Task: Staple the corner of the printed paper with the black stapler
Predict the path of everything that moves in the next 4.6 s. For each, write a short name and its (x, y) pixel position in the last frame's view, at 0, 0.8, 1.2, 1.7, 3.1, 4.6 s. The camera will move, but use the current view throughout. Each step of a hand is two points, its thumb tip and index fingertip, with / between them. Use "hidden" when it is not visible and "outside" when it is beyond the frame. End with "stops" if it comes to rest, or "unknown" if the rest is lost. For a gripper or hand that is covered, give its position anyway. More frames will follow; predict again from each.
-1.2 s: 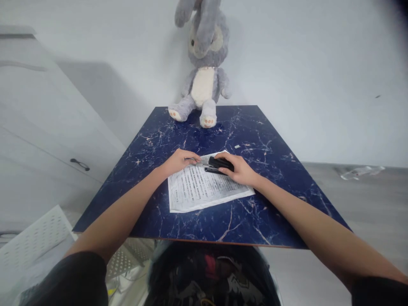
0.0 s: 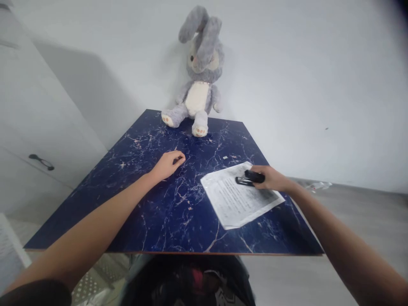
black stapler: (251, 178) (197, 159) (180, 160) (202, 185) (241, 186) (228, 183)
printed paper: (240, 195) (203, 177) (176, 182) (191, 203) (192, 197) (189, 191)
small strip of staples: (225, 157) (179, 158) (159, 155) stops
left hand: (185, 159)/(185, 162) (172, 146)/(174, 150) (148, 136)/(151, 140) (192, 171)/(193, 166) (192, 167)/(196, 168) (192, 167)/(197, 167)
right hand: (255, 184)/(254, 181) (203, 159)/(189, 161) (188, 163)/(179, 161) (208, 192)/(206, 187) (239, 193)/(238, 189) (226, 173)/(226, 181)

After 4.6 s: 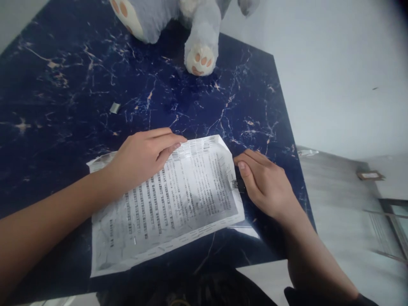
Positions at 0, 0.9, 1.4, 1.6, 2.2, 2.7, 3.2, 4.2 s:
black stapler: (241, 181) (241, 176) (241, 174) (242, 172) (254, 174) (281, 149) (186, 145) (183, 155)
printed paper: (169, 202) (170, 192) (181, 197) stops
left hand: (178, 145)/(189, 142) (173, 147)/(187, 145) (177, 149)/(191, 147) (181, 149)/(192, 148) (193, 169)/(199, 151) (195, 164)/(204, 151) (148, 110)/(165, 118) (148, 120)/(173, 134)
right hand: (242, 164)/(235, 172) (230, 166)/(231, 170) (254, 154)/(252, 168) (259, 151)/(253, 165) (285, 191)/(260, 180) (292, 162)/(285, 156) (182, 162)/(190, 156) (213, 189)/(190, 151)

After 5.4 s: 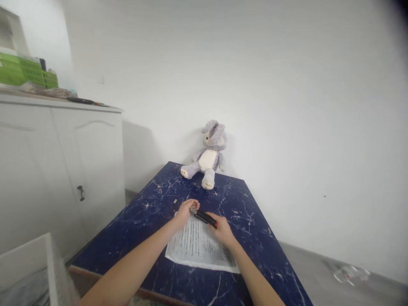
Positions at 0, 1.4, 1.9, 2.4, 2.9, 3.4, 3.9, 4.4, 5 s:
small strip of staples: (175, 201) (175, 201) (182, 200) (191, 200) (200, 200) (199, 210) hidden hidden hidden
left hand: (196, 200)/(197, 203) (209, 216)/(210, 214) (191, 195)/(191, 193) (184, 200)/(187, 199) (202, 203)/(203, 200) (203, 215)/(206, 211) (202, 205)/(206, 205) (204, 207)/(206, 203) (205, 217)/(206, 216)
right hand: (212, 225)/(204, 214) (211, 219)/(206, 216) (230, 206)/(231, 207) (234, 213)/(234, 210) (209, 224)/(207, 216) (214, 221)/(214, 214) stops

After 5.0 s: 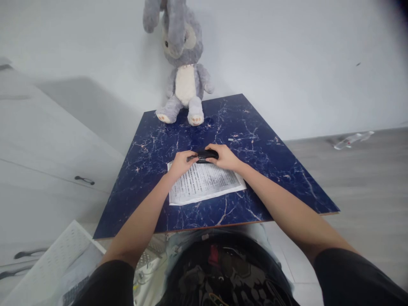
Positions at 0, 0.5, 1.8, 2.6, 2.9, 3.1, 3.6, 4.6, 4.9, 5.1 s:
black stapler: (206, 156) (206, 156) (247, 165) (204, 152) (183, 158) (189, 159) (219, 146) (236, 161) (231, 159) (232, 160)
printed paper: (205, 180) (205, 180) (244, 179) (206, 159) (184, 167) (185, 173) (191, 173) stops
small strip of staples: (231, 139) (231, 139) (231, 139) (184, 153) (168, 155) stops
left hand: (197, 158)/(199, 157) (192, 160)/(194, 157) (175, 143)/(181, 146) (163, 139)/(169, 142) (154, 138)/(158, 140) (169, 142)/(172, 144) (194, 157)/(195, 157) (190, 154)/(193, 154) stops
right hand: (208, 160)/(206, 153) (208, 159)/(205, 152) (252, 167)/(244, 161) (202, 150)/(200, 153) (188, 155)/(180, 156) (196, 161)/(191, 158) (218, 153)/(224, 150) (237, 168)/(242, 161) (224, 156)/(229, 154) (227, 132)/(226, 141)

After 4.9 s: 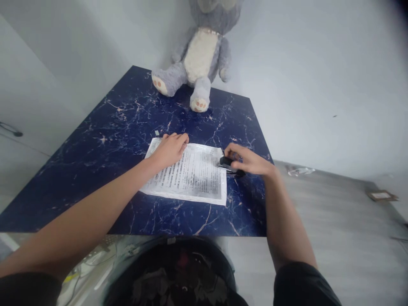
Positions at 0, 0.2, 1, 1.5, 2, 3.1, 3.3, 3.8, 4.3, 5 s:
black stapler: (231, 166) (231, 167) (237, 161) (240, 157) (196, 162) (195, 164) (204, 154) (205, 146) (204, 163) (203, 163)
small strip of staples: (157, 133) (157, 133) (157, 133) (157, 133) (157, 133) (157, 133) (157, 133) (157, 133) (157, 133) (169, 130)
left hand: (184, 145)/(187, 145) (183, 144)/(186, 145) (185, 146)/(189, 145) (189, 154)/(193, 150) (181, 145)/(194, 147) (173, 126)/(184, 139) (170, 126)/(182, 131) (174, 126)/(177, 127) (200, 157)/(200, 156) (154, 131)/(157, 124)
right hand: (227, 161)/(229, 159) (241, 134)/(232, 143) (207, 151)/(202, 143) (239, 165)/(235, 160) (197, 168)/(201, 164) (197, 176)/(189, 163) (211, 158)/(197, 145) (209, 154)/(205, 146) (206, 165)/(205, 152) (235, 138)/(235, 140)

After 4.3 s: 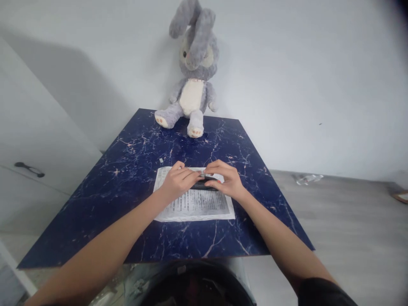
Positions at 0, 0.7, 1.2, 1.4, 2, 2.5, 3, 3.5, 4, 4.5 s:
black stapler: (205, 183) (205, 183) (205, 183) (203, 182) (204, 177) (204, 177) (204, 177) (204, 178) (200, 185) (258, 180)
printed paper: (194, 196) (194, 196) (194, 196) (194, 196) (194, 196) (194, 196) (194, 196) (194, 196) (194, 199) (254, 195)
small strip of staples: (161, 160) (172, 157) (180, 155) (182, 164) (186, 168) (189, 172) hidden hidden hidden hidden
left hand: (200, 178)/(201, 177) (160, 159)/(162, 153) (178, 155)/(181, 155) (182, 155)/(183, 166) (191, 170)/(188, 167) (194, 178)/(193, 177) (194, 180)/(193, 179) (193, 178)/(195, 173) (173, 151)/(173, 156) (178, 153)/(177, 158)
right hand: (206, 184)/(204, 173) (230, 157)/(231, 158) (218, 164)/(216, 165) (200, 184)/(197, 172) (204, 180)/(201, 172) (205, 181)/(201, 172) (205, 181)/(201, 172) (203, 182)/(200, 173) (201, 190)/(196, 183) (264, 181)/(257, 178)

